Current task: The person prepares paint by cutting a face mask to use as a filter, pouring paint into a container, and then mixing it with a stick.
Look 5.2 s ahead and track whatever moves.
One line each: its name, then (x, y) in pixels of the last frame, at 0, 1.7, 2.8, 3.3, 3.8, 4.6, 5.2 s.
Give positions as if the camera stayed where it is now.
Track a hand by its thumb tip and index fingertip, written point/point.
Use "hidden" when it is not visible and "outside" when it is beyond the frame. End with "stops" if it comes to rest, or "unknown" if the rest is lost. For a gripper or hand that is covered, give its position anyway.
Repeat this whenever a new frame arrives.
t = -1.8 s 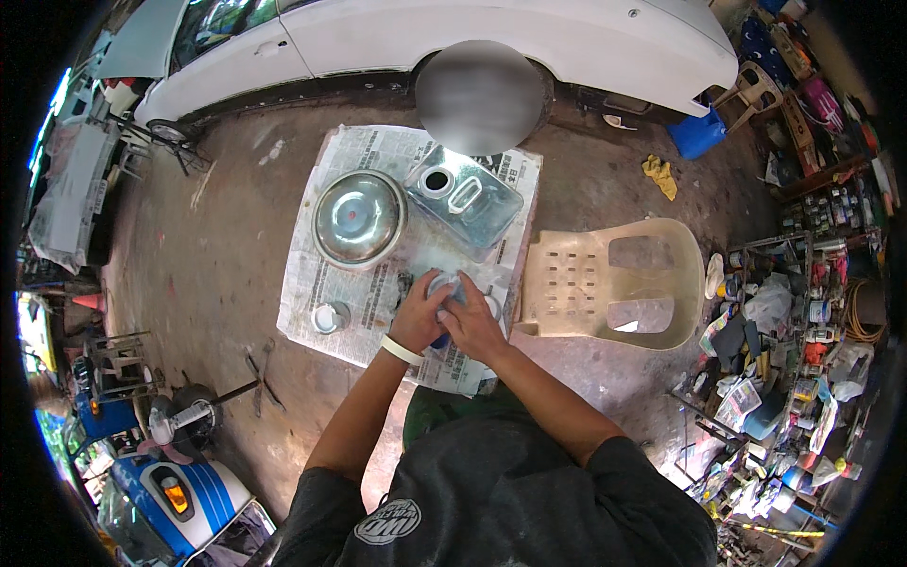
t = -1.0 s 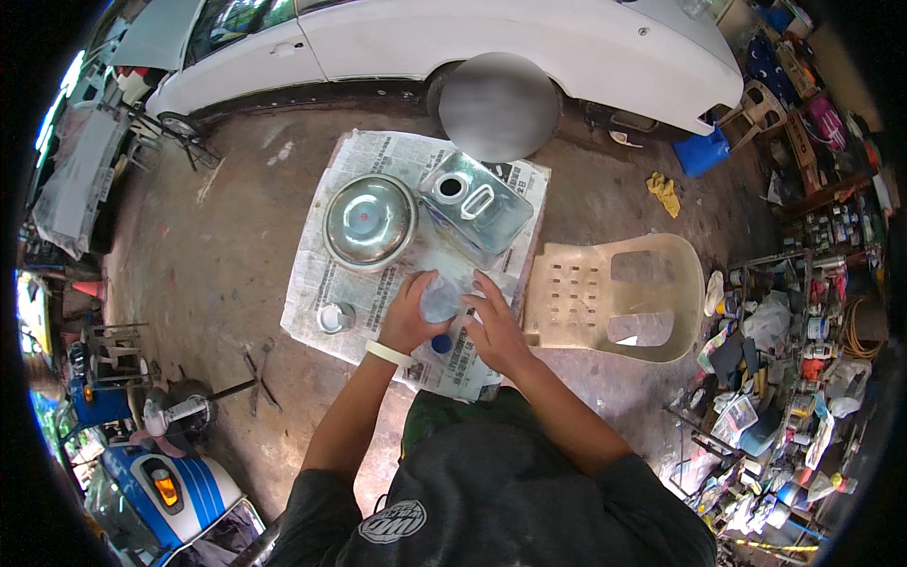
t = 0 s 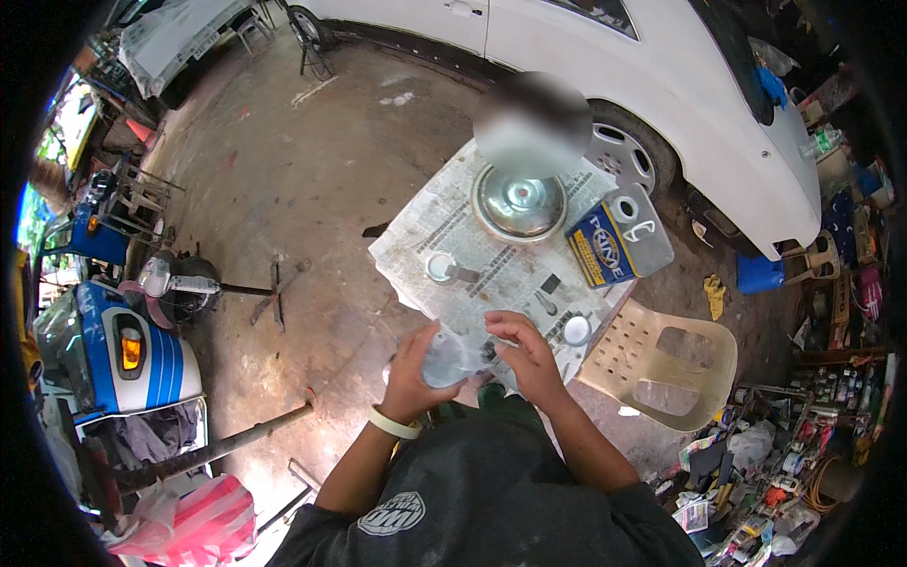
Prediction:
small cup covered with face-mask filter: (445, 359) (429, 326) (436, 424) (442, 435) stops
small paint can with stirring stick: (442, 268) (460, 381) (432, 458) (424, 468) (429, 472) stops
left hand: (461, 381)/(439, 321) (415, 343)/(453, 304) (416, 431)/(470, 413) (418, 441)/(474, 425) stops
right hand: (499, 348)/(489, 328) (437, 392)/(502, 381) (423, 462)/(483, 470) (415, 475)/(478, 482) stops

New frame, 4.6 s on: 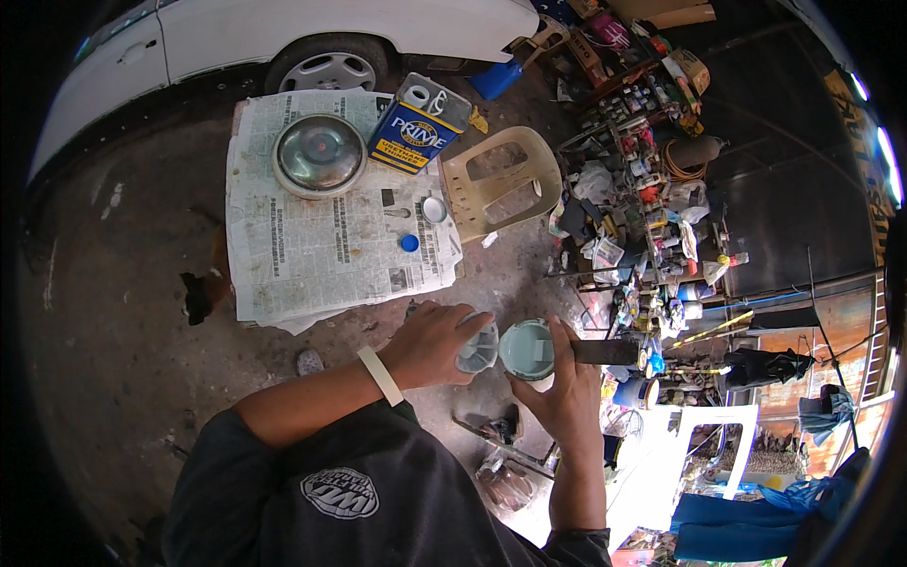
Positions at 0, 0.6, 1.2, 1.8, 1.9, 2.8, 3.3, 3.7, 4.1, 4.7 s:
small cup covered with face-mask filter: (476, 346) (479, 345) (480, 340) (392, 331) (364, 331) (329, 343) (397, 350) (430, 359) stops
small paint can with stirring stick: (529, 350) (532, 349) (538, 354) (479, 317) (447, 300) (377, 260) (388, 262) stops
left hand: (469, 374)/(488, 316) (471, 372)/(491, 312) (473, 368)/(493, 306) (398, 357)/(401, 295) (369, 354)/(368, 292) (337, 365)/(334, 303) (390, 373)/(406, 314) (418, 381)/(436, 325) stops
right hand: (516, 379)/(554, 317) (515, 379)/(557, 316) (510, 377)/(570, 329) (452, 342)/(504, 301) (423, 323)/(470, 284) (354, 284)/(384, 251) (434, 339)/(428, 325) (456, 355)/(451, 332) (455, 342)/(454, 335) (447, 330)/(440, 327)

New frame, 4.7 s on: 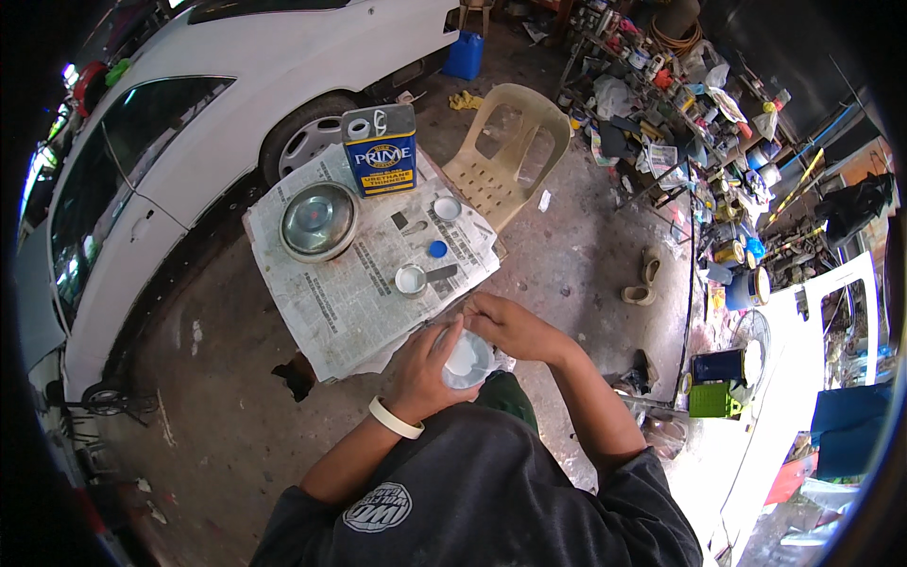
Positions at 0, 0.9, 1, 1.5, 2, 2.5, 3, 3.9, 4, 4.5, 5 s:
small cup covered with face-mask filter: (466, 360) (453, 351) (443, 346) (362, 354) (330, 384) (428, 330) (580, 318) (626, 314) (628, 314) (629, 316) (635, 319)
small paint can with stirring stick: (411, 279) (411, 279) (411, 279) (411, 279) (411, 278) (512, 305) (655, 320) (674, 312) (673, 313) (675, 317) (681, 320)
left hand: (472, 382)/(459, 317) (463, 371)/(448, 318) (459, 365)/(438, 313) (385, 368)/(342, 325) (357, 397)/(313, 360) (443, 347)/(418, 299) (581, 339)/(578, 285) (627, 340)/(625, 282) (627, 340)/(625, 281) (629, 340)/(628, 282) (633, 342)/(635, 285)
right hand: (467, 320)/(465, 319) (463, 304)/(458, 306) (474, 299)/(467, 296) (440, 329)/(447, 299) (402, 304)/(422, 266) (500, 337)/(529, 280) (624, 345)/(659, 280) (665, 334)/(687, 265) (666, 332)/(687, 265) (672, 336)/(691, 268) (675, 341)/(697, 270)

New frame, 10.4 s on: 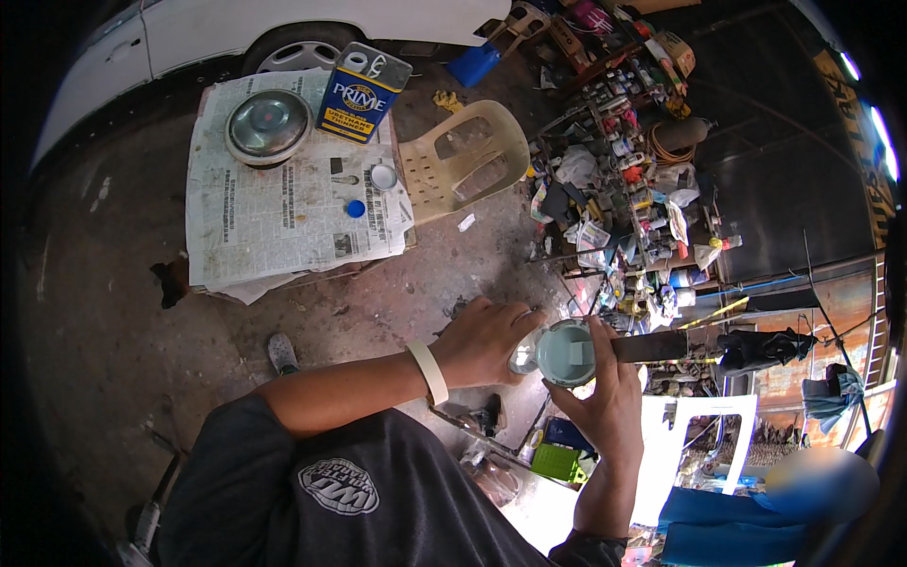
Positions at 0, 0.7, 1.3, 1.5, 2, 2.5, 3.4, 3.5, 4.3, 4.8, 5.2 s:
small cup covered with face-mask filter: (524, 353) (525, 354) (525, 354) (525, 354) (525, 354) (525, 353) (526, 353) (526, 353) (526, 348) (519, 348) (461, 348)
small paint can with stirring stick: (568, 354) (569, 355) (567, 354) (567, 354) (567, 352) (567, 352) (566, 351) (566, 351) (572, 350) (569, 358) (512, 364)
right hand: (554, 384)/(593, 317) (554, 386)/(592, 319) (553, 386)/(590, 318) (554, 385)/(590, 318) (554, 384)/(590, 316) (554, 381)/(590, 315) (555, 382)/(589, 315) (555, 382)/(588, 315) (555, 380)/(597, 315) (546, 381)/(607, 328) (486, 383)/(550, 342)

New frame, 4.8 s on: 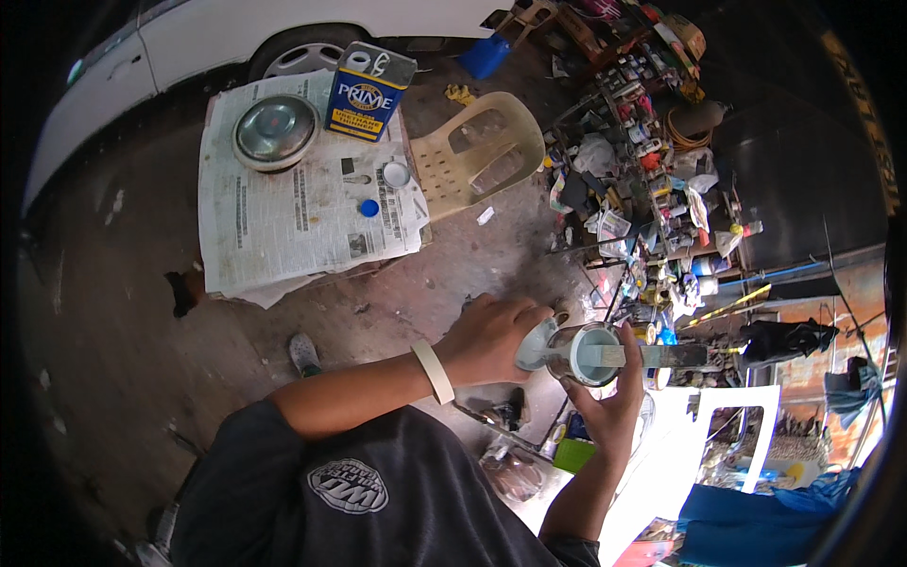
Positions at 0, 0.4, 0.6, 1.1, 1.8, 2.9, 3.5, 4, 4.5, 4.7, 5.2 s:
small cup covered with face-mask filter: (536, 346) (477, 347) (462, 350) (466, 360) (528, 378) (618, 303) (633, 298) (649, 333) (645, 364) stops
small paint can with stirring stick: (587, 356) (529, 362) (512, 368) (511, 384) (573, 402) (644, 325) (661, 315) (671, 352) (662, 392) stops
left hand: (526, 369)/(548, 310) (473, 369)/(496, 316) (461, 374)/(482, 320) (463, 384)/(486, 333) (519, 396)/(548, 356) (606, 317)/(633, 293) (621, 311)/(647, 295) (636, 340)/(661, 333) (633, 364)/(657, 367) stops
right hand: (563, 379)/(625, 324) (502, 383)/(567, 340) (486, 386)/(551, 346) (486, 405)/(545, 365) (548, 419)/(602, 386) (625, 328)/(663, 324) (645, 318)/(676, 319) (658, 351)/(683, 358) (650, 383)/(672, 403) stops

